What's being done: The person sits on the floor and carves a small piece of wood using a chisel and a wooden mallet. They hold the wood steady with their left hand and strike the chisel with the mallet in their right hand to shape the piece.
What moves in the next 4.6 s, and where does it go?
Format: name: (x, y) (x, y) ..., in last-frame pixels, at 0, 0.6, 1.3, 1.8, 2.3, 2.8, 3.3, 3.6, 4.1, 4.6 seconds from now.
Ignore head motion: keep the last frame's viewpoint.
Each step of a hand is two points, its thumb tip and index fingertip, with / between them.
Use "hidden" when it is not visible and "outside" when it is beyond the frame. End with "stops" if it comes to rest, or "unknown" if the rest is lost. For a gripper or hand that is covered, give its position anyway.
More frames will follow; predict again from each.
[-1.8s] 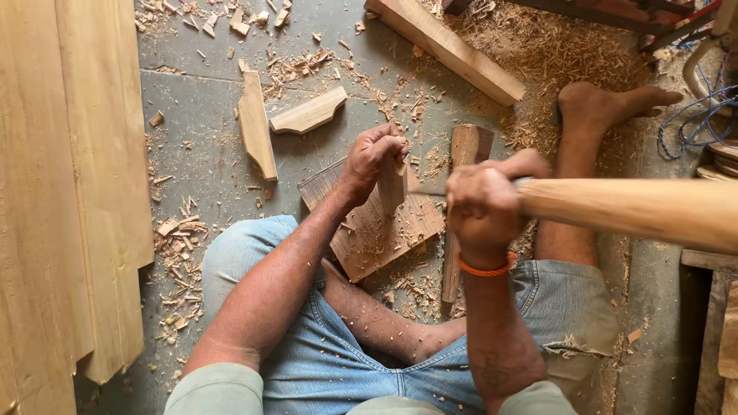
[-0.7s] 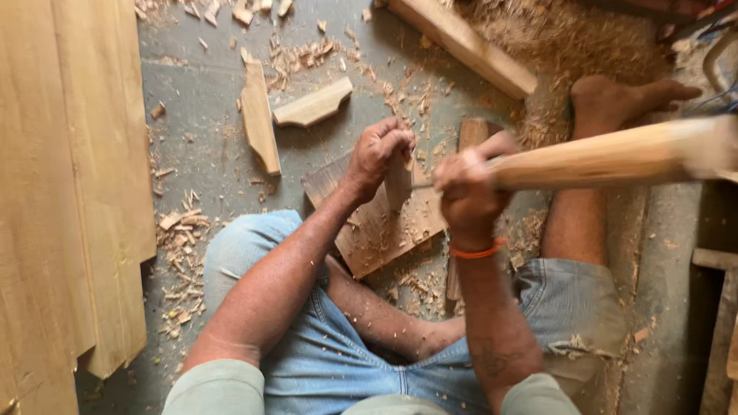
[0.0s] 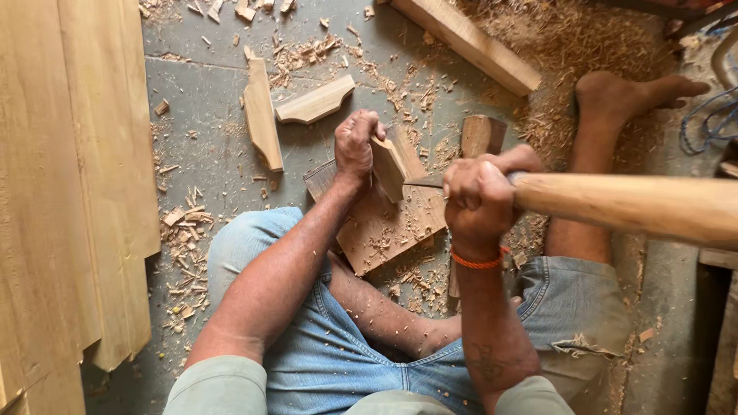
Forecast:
chisel with long wooden handle: (559, 196) (559, 177) (560, 176) (550, 160) (583, 183) (515, 154) (532, 182) (485, 178) (526, 210) (484, 174)
left hand: (370, 115)/(375, 130) (368, 118)/(366, 133) (371, 120)/(372, 135) (374, 115)/(379, 133) (377, 122)/(378, 135) (380, 119)/(384, 137) (384, 121)/(386, 139) (388, 110)/(396, 118) (380, 107)/(385, 125) (384, 108)/(387, 129)
right hand: (479, 161)/(487, 166) (469, 151)/(479, 156) (474, 146)/(482, 156) (482, 143)/(483, 152) (476, 149)/(485, 154) (455, 144)/(452, 163) (445, 176)/(451, 180) (420, 179)/(425, 183) (423, 188)/(431, 191) (420, 164)/(434, 157)

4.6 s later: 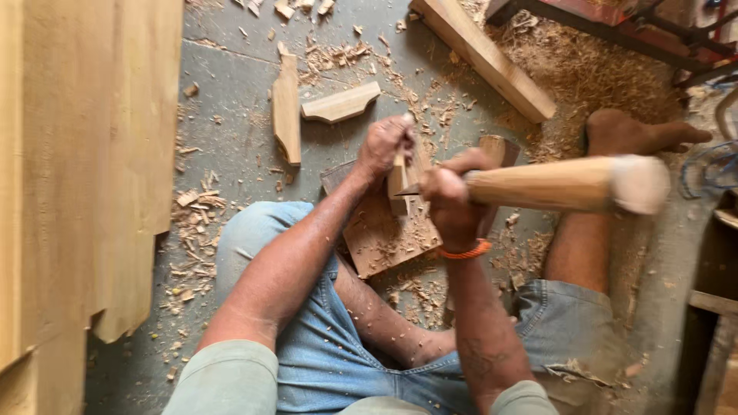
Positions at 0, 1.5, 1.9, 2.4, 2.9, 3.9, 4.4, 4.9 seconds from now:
chisel with long wooden handle: (513, 187) (540, 186) (514, 156) (496, 183) (541, 172) (485, 191) (520, 213) (531, 212)
small shaped wood piece: (400, 180) (399, 174) (404, 175) (407, 182) (407, 177) (407, 177) (404, 193) (412, 171)
left hand: (410, 114)/(410, 134) (411, 118)/(412, 135) (421, 118)/(421, 137) (422, 115)/(422, 135) (428, 120)/(425, 138) (422, 113)/(417, 134) (409, 193)/(429, 180) (433, 139)/(426, 130)
right hand: (450, 171)/(466, 165) (454, 180)/(463, 184) (463, 176)/(471, 179) (445, 177)/(452, 176) (462, 159)/(472, 162) (439, 181)/(443, 188) (473, 203)/(481, 212) (483, 202)/(487, 216)

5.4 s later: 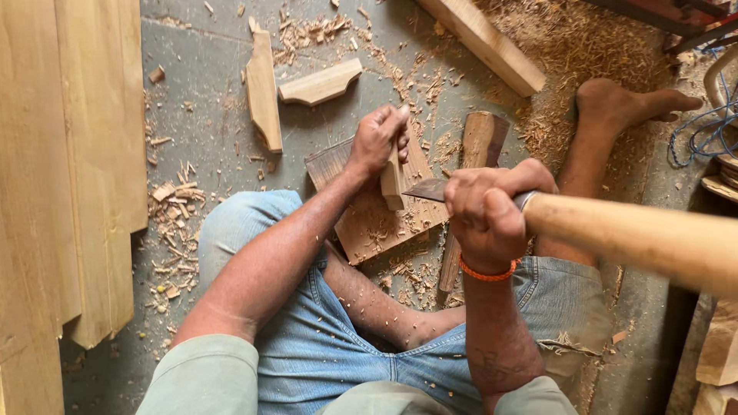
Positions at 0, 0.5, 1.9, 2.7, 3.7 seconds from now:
chisel with long wooden handle: (571, 222) (509, 203) (519, 167) (539, 194) (531, 171)
right hand: (488, 198)/(499, 201) (434, 180)/(448, 176) (453, 155)/(461, 160) (476, 174)/(482, 181) (467, 149)/(483, 146)

